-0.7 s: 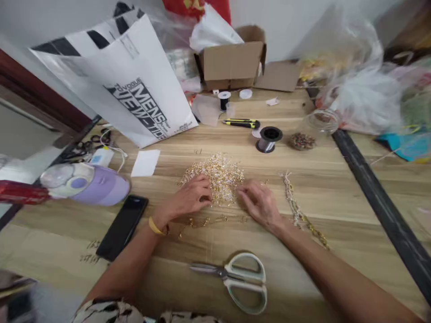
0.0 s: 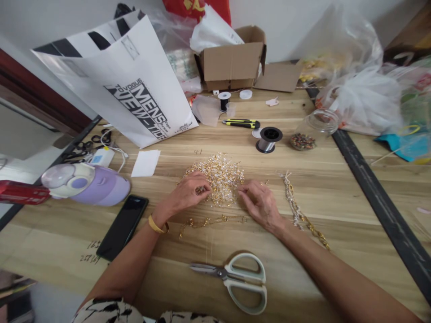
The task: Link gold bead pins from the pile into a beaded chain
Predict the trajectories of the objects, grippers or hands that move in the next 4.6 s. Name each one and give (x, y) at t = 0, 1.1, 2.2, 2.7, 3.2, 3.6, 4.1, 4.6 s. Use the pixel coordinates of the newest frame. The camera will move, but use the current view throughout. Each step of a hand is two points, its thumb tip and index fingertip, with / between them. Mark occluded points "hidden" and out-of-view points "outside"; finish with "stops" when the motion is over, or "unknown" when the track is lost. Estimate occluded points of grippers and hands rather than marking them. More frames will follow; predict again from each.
left hand: (210, 190)/(210, 193) (212, 188)/(215, 190) (219, 187)/(219, 188) (218, 183)/(219, 184) (218, 185)/(220, 186) (219, 192)/(218, 193) (219, 191)/(216, 194) (216, 188)/(215, 192)

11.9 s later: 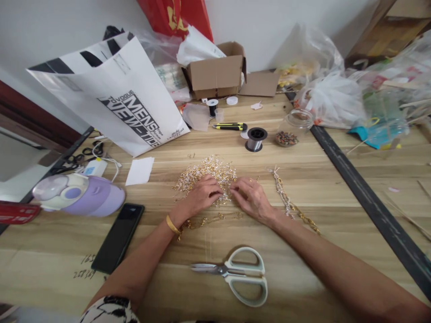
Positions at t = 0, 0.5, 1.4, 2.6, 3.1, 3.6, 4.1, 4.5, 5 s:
left hand: (223, 194)/(224, 197) (224, 195)/(222, 199) (226, 191)/(225, 190) (226, 193)/(224, 190) (226, 193)/(224, 190) (227, 193)/(226, 190) (228, 193)/(230, 195) (249, 221)/(246, 223) (252, 222)/(251, 223)

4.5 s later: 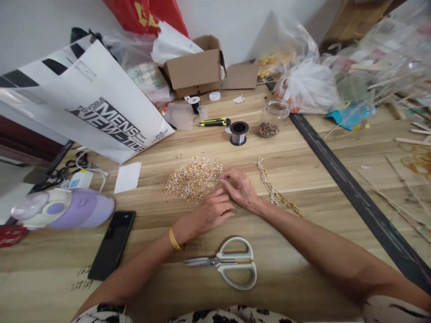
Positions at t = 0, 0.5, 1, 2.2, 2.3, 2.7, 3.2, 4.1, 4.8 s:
thin wire with gold beads: (220, 179) (219, 179) (218, 181) (216, 187) stops
left hand: (235, 213)/(233, 215) (238, 214)/(238, 215) (210, 186)/(210, 188) (209, 186)/(207, 187) (208, 186)/(206, 187) (209, 188)/(206, 188) (210, 189)/(206, 187) (210, 189)/(209, 189) (210, 188)/(209, 185)
right hand: (222, 180)/(220, 182) (222, 181)/(221, 182) (221, 183)/(219, 184) (219, 189)/(217, 190) stops

